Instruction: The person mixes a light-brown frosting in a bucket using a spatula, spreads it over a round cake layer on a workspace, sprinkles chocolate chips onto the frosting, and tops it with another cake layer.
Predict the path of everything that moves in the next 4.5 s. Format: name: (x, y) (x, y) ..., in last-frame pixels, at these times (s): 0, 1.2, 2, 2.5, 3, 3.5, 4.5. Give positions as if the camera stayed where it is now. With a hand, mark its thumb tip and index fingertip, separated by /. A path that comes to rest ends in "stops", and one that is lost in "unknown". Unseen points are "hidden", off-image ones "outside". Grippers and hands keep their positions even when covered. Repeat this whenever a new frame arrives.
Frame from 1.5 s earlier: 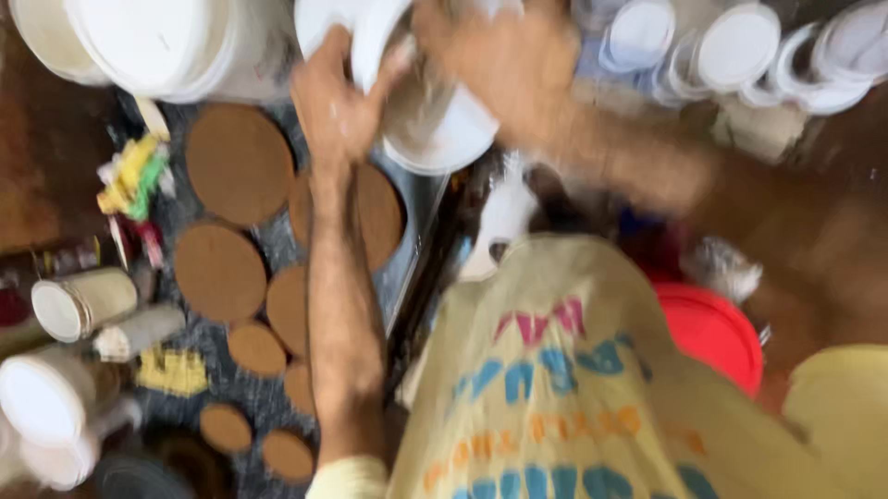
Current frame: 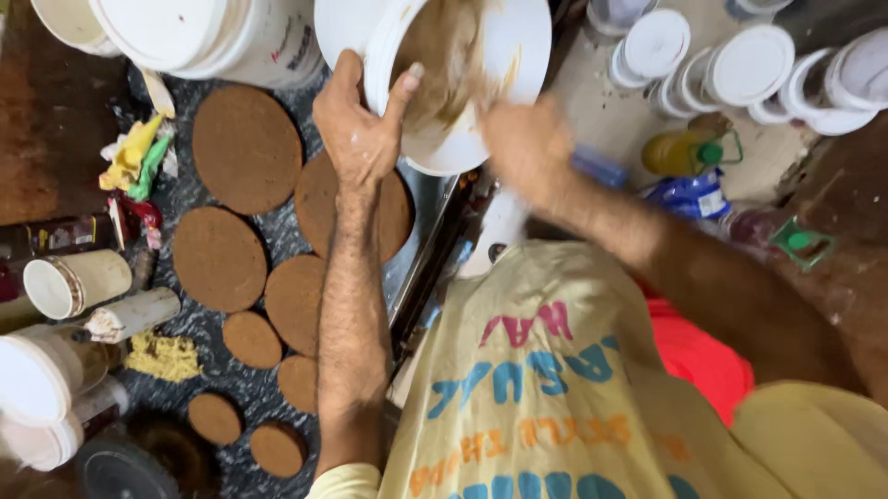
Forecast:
white frosting bucket: (433, 62) (439, 59) (439, 69) (452, 32) (442, 57) (430, 41) (440, 59)
blue-handled metal spatula: (520, 132) (507, 129) (511, 151) (491, 155) (576, 67) (471, 136) (507, 156)
left hand: (417, 70)/(364, 97) (417, 65)/(383, 79) (411, 131)/(373, 133) (455, 56)/(396, 68) (436, 49)/(386, 69) (429, 60)/(380, 81) (427, 75)/(379, 89)
right hand: (508, 91)/(489, 41) (485, 112)/(484, 87) (503, 151)/(468, 109) (500, 128)/(480, 100) (513, 66)/(509, 42) (474, 136)/(460, 109) (474, 141)/(458, 123)

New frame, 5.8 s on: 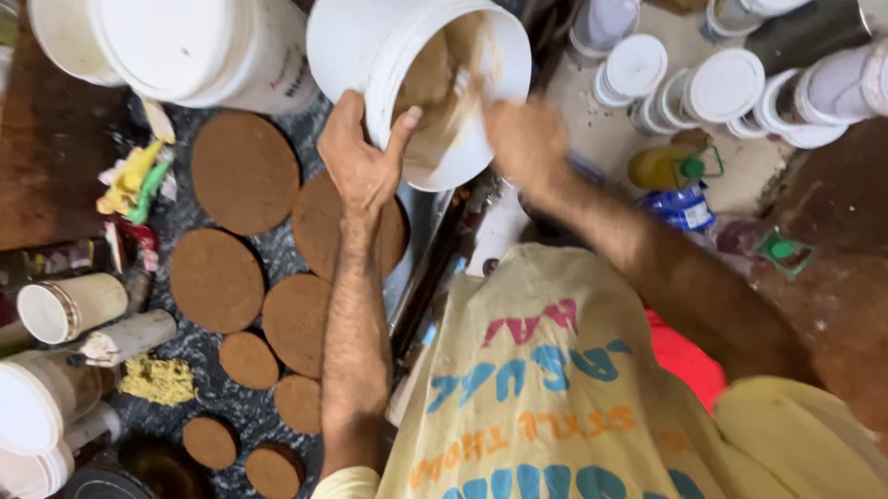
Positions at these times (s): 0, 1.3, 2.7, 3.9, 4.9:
white frosting bucket: (420, 76) (421, 74) (424, 74) (391, 77) (415, 76)
blue-handled metal spatula: (513, 122) (514, 118) (482, 153) (481, 136) (515, 93)
left hand: (412, 112)/(361, 130) (401, 103)/(359, 123) (430, 118)/(388, 129) (378, 153)/(347, 154) (388, 76)/(355, 88)
right hand: (480, 169)/(455, 121) (458, 139)/(449, 120) (498, 138)/(485, 103) (463, 148)/(424, 111) (492, 69)/(453, 20)

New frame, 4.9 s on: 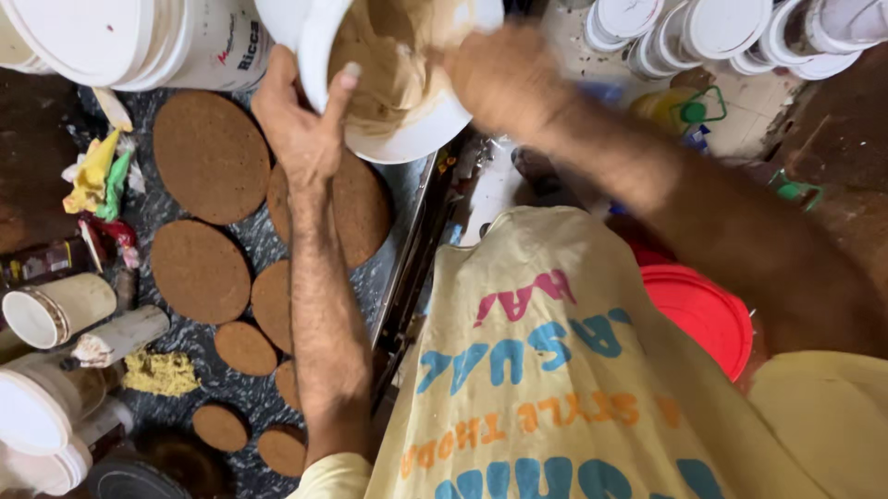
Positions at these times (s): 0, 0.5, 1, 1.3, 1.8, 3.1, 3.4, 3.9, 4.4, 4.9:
white frosting bucket: (382, 55) (366, 63) (390, 69) (380, 68) (388, 49) (397, 43) (399, 43) (411, 38) (420, 73) outside
blue-handled metal spatula: (493, 72) (478, 62) (459, 91) (449, 106) (464, 148) (513, 77) (479, 131) (528, 146) (491, 130) (527, 179)
left hand: (348, 59)/(313, 73) (351, 63)/(317, 67) (367, 73)/(327, 95) (391, 90)/(339, 106) (416, 97)/(352, 104) (409, 107)/(357, 119) (376, 75)/(348, 111) (401, 81)/(349, 112) (445, 114)/(362, 95) (285, 44)/(316, 84)
right hand: (466, 46)/outside (439, 80)/(407, 62) unknown

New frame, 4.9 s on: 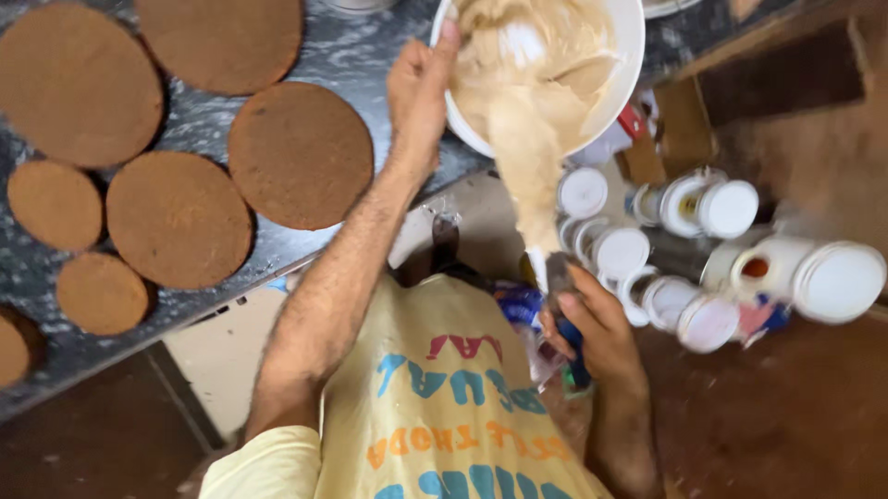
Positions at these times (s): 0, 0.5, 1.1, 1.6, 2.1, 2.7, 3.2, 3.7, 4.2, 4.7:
white frosting bucket: (538, 67) (527, 48) stops
blue-handled metal spatula: (545, 249) (464, 197) (458, 247) (475, 204) (393, 191) (379, 196) (390, 206) (403, 218) (416, 168) (413, 177)
round brown cake layer: (300, 155) (300, 155) (320, 181) (344, 167) (340, 156) stops
left hand: (454, 35)/(437, 75) (361, 225)/(346, 227) (344, 190)/(305, 204) (362, 189)/(330, 174) (280, 237)/(256, 231) (212, 256)/(163, 261) (215, 259)/(165, 269) stops
right hand: (566, 296)/(551, 266) (484, 272)/(477, 223) (476, 305)/(469, 265) (493, 275)/(492, 216) (428, 224)/(399, 195) (415, 231)/(395, 203) (433, 241)/(414, 217) (436, 252)/(416, 224) (439, 206)/(421, 173) (450, 214)/(425, 193)

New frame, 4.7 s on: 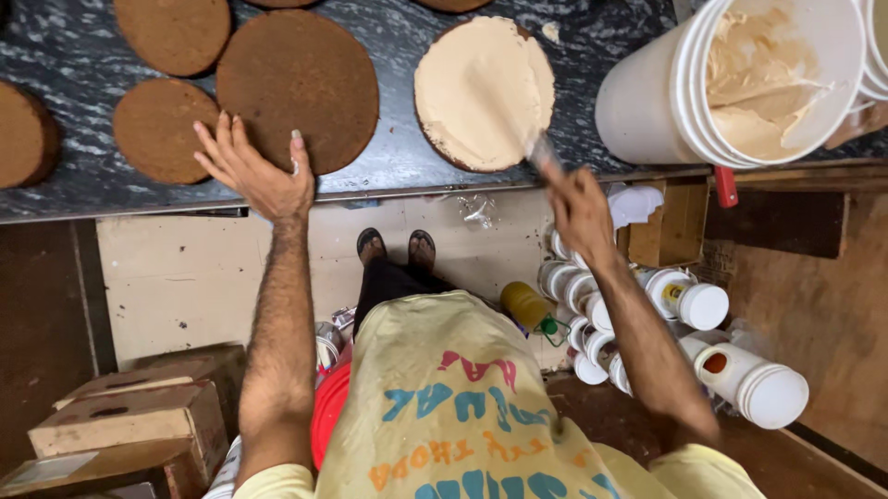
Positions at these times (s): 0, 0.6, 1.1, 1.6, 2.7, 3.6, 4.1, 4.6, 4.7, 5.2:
blue-handled metal spatula: (536, 147) (477, 183) (518, 171) (566, 132) (522, 166) (562, 121) (562, 134) (725, 117) (802, 93) (794, 85)
left hand: (294, 135)/(234, 120) (282, 134)/(225, 119) (283, 130)/(222, 117) (284, 131)/(224, 119) (275, 139)/(220, 129) (274, 141)/(216, 129) (264, 145)/(204, 135) (286, 115)/(225, 102) (288, 113)/(228, 101) (282, 128)/(226, 118)
right hand: (550, 195)/(541, 166) (517, 223)/(501, 194) (539, 224)/(536, 188) (557, 180)/(564, 143) (529, 217)/(529, 182) (557, 177)/(552, 140) (572, 190)/(553, 154) (705, 169)/(737, 128) (768, 118)/(838, 81) (606, 89)/(602, 47)

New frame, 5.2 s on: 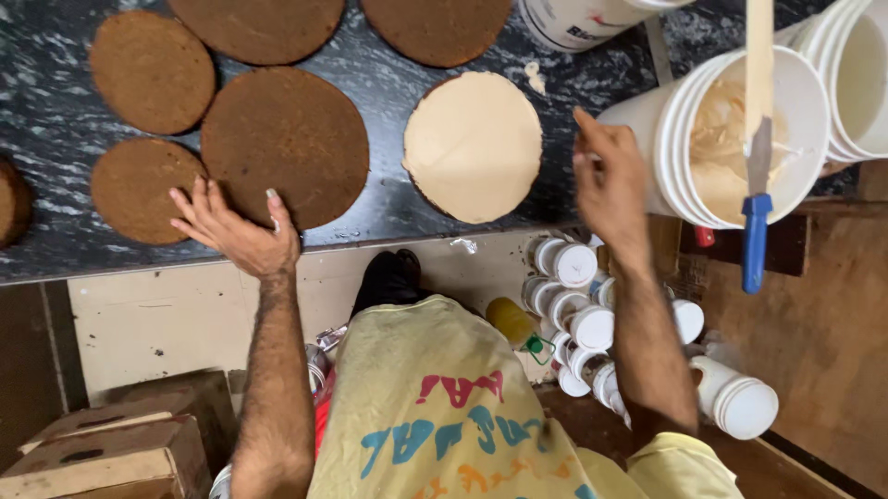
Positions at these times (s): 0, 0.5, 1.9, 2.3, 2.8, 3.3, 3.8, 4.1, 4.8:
right hand: (591, 156)/(586, 118) (540, 93)/(528, 54) (494, 127)/(466, 92) (437, 211)/(429, 213) (568, 218)/(572, 215) (617, 215)/(637, 165) (536, 200)/(547, 174) (546, 258)/(566, 220) (676, 224)/(759, 188)

